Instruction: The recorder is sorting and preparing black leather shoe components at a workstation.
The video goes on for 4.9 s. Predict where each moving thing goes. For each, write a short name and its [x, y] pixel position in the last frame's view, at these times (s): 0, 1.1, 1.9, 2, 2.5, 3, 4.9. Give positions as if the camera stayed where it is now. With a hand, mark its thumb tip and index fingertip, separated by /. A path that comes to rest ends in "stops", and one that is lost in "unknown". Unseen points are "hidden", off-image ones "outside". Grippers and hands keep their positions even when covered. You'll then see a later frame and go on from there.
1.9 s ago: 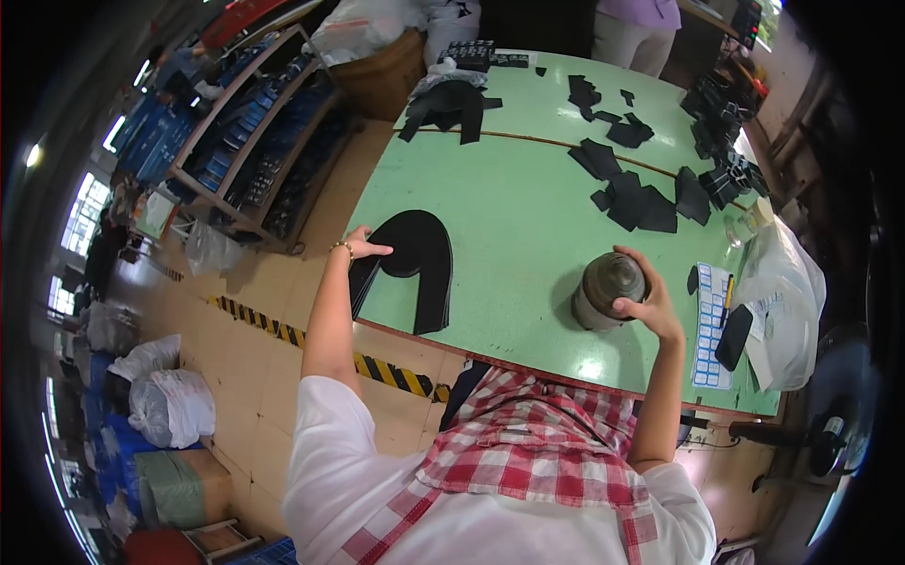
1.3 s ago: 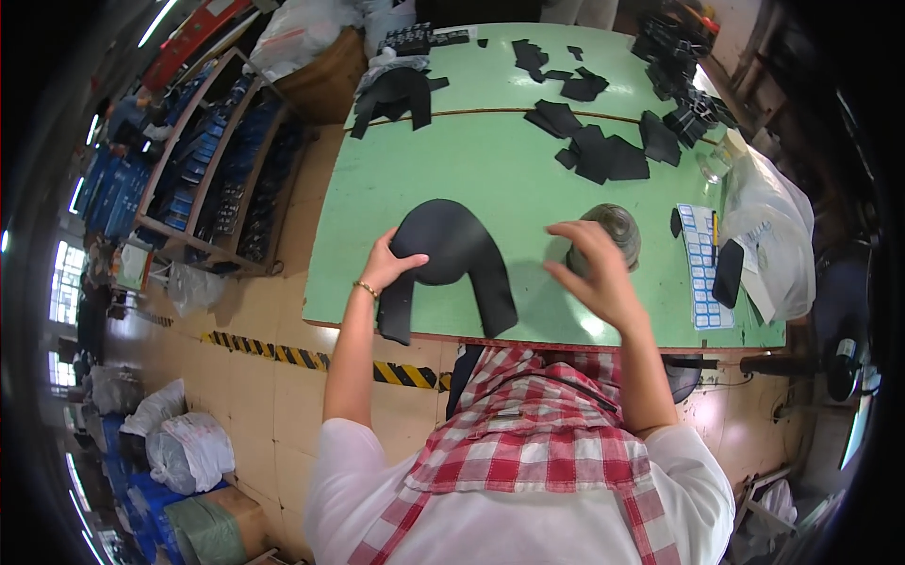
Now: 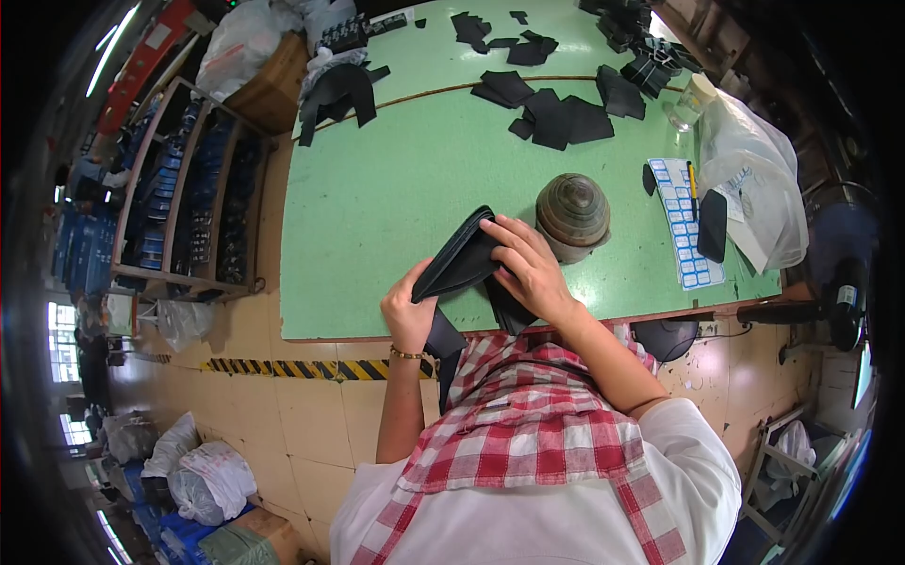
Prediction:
stack of black U-shaped leather pieces: [460, 261] [461, 261] [463, 263] [463, 263] [463, 263] [462, 264] [343, 252]
domed metal weight: [573, 216] [573, 216] [573, 216] [573, 216] [573, 216] [573, 216] [551, 223]
left hand: [432, 287]/[423, 262] [435, 291]/[430, 263] [435, 292]/[431, 264] [436, 292]/[431, 265] [436, 289]/[428, 265] [434, 291]/[430, 265] [338, 307]/[305, 259]
right hand: [500, 271]/[499, 257] [501, 279]/[478, 240] [498, 283]/[481, 253] [497, 281]/[475, 245] [498, 280]/[474, 250] [498, 281]/[482, 259] [554, 203]/[559, 181]

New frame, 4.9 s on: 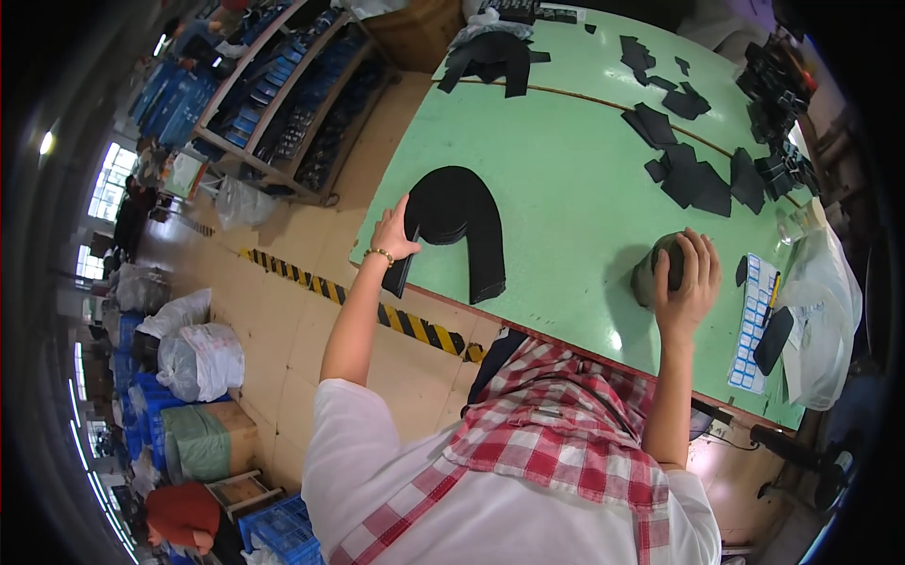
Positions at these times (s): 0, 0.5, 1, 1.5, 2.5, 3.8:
domed metal weight: [662, 271] [657, 267] [619, 246] [553, 244] hidden hidden
left hand: [415, 253]/[403, 195] [396, 239]/[386, 198] [396, 231]/[380, 186] [732, 170]/[735, 137] [652, 171]/[647, 154] [640, 171]/[634, 155]
right hand: [669, 254]/[682, 238] [655, 263]/[672, 245] [612, 245]/[628, 226] [533, 243]/[549, 204] [519, 255]/[527, 223] [507, 265]/[516, 226]

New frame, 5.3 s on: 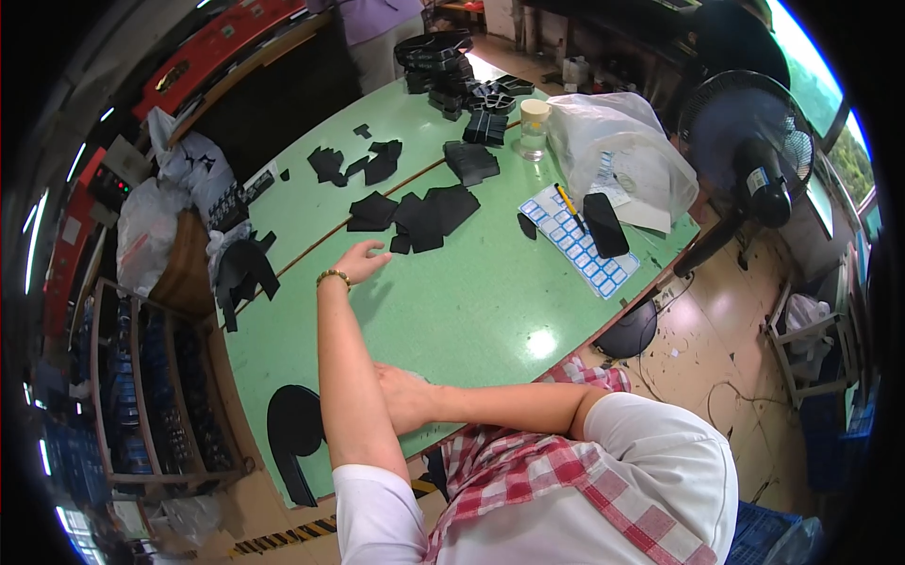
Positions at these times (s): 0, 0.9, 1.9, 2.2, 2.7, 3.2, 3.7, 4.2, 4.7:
left hand: [389, 257]/[378, 245] [408, 248]/[394, 243] unknown
right hand: [365, 431]/[341, 402] [376, 423]/[353, 388] [373, 413]/[358, 395] stops

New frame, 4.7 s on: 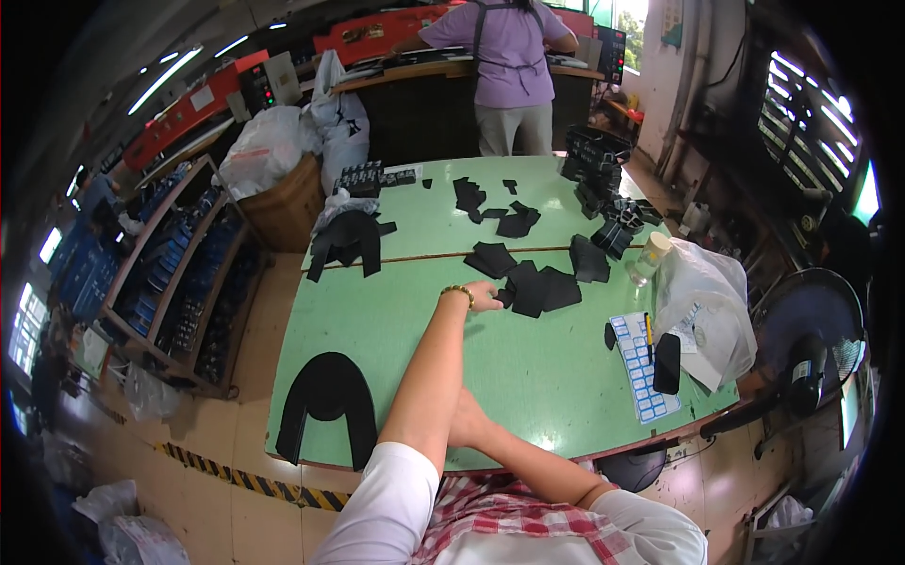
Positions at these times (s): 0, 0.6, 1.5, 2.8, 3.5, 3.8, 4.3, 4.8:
domed metal weight: hidden hidden [416, 414] [457, 399] [468, 389] [453, 379] [468, 369] [468, 381]
black U-shaped leather piece: hidden hidden hidden [470, 255] [483, 297] [483, 292] [476, 296] [432, 305]
left hand: [501, 310]/[493, 297] [502, 309]/[494, 295] [481, 331]/[488, 298] [469, 420]/[464, 398] [469, 390]/[454, 365] [478, 397]/[427, 360] [482, 382]/[439, 346] [350, 331]/[411, 320]
right hand: [414, 421]/[412, 399] [415, 422]/[412, 399] [405, 420]/[407, 392] [454, 239]/[462, 218] [473, 339]/[480, 294] [492, 332]/[520, 283] [527, 290]/[526, 286] [486, 270]/[473, 276]

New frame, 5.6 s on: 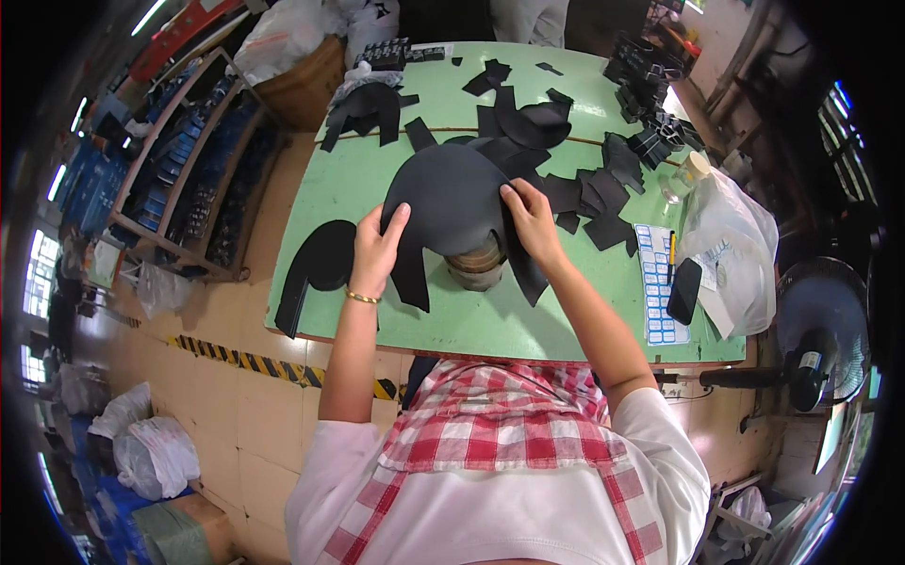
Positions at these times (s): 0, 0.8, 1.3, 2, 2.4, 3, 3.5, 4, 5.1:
black U-shaped leather piece: [448, 198] [480, 237] [484, 261] [328, 254] [328, 254] [328, 254] [328, 254] [328, 254] hidden
black U-shaped leather piece: [498, 155] [498, 155] [498, 155] [502, 185] [434, 116] [442, 200] [475, 237] [433, 249] [329, 255]
black U-shaped leather piece: hidden hidden hidden hidden [468, 155] [468, 155] [468, 155] [468, 155] [432, 180]
left hand: [410, 210]/[419, 213] [439, 231]/[426, 258] [441, 249]/[437, 276] [299, 252]/[291, 255] [333, 171]/[359, 162] [396, 197]/[391, 217] [435, 230]/[430, 253] [373, 238]/[372, 262] [379, 179]/[385, 199]
right hand: [503, 188]/[507, 202] [516, 227]/[526, 254] [523, 247]/[522, 274] [502, 181]/[486, 153] [476, 94]/[479, 98] [500, 177]/[507, 196] [514, 222]/[525, 247] [518, 211]/[526, 227] [491, 148]/[488, 158]

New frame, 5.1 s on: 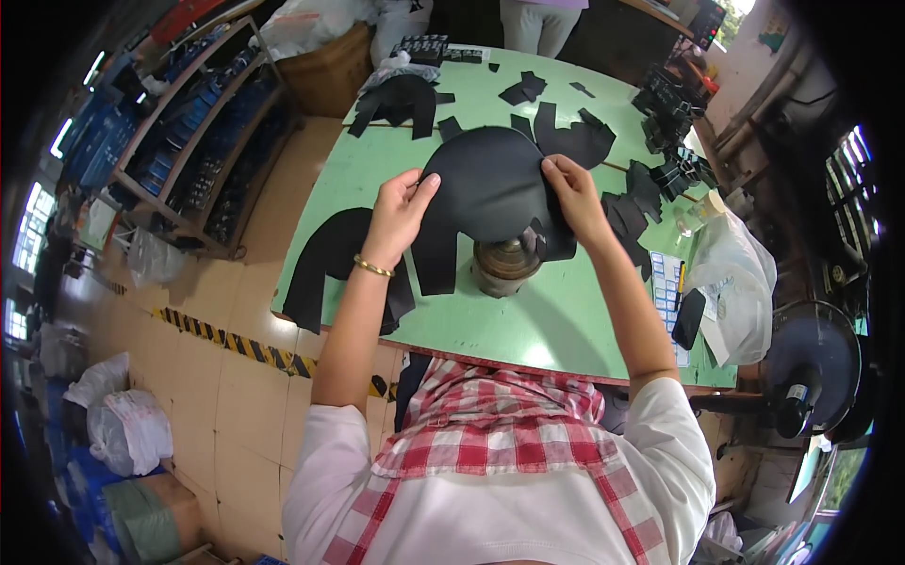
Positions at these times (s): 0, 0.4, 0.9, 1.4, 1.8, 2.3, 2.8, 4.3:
black U-shaped leather piece: [485, 184] [487, 223] [503, 253] [470, 258] [345, 244] [345, 244] [345, 244] hidden
black U-shaped leather piece: hidden [520, 171] [520, 171] [520, 171] [513, 175] [491, 111] [477, 188] [347, 237]
left hand: [428, 174]/[428, 195] [441, 211]/[429, 234] [467, 237]/[453, 261] [412, 239]/[404, 264] [312, 239]/[301, 245] [371, 160]/[389, 159] [432, 192]/[435, 196] [286, 233]/[291, 254]
right hand: [540, 162]/[533, 171] [528, 207]/[544, 234] [541, 240]/[546, 264] [544, 236]/[546, 257] [529, 200]/[558, 193] [538, 111]/[527, 103] [533, 185]/[532, 183] [524, 193]/[537, 185]

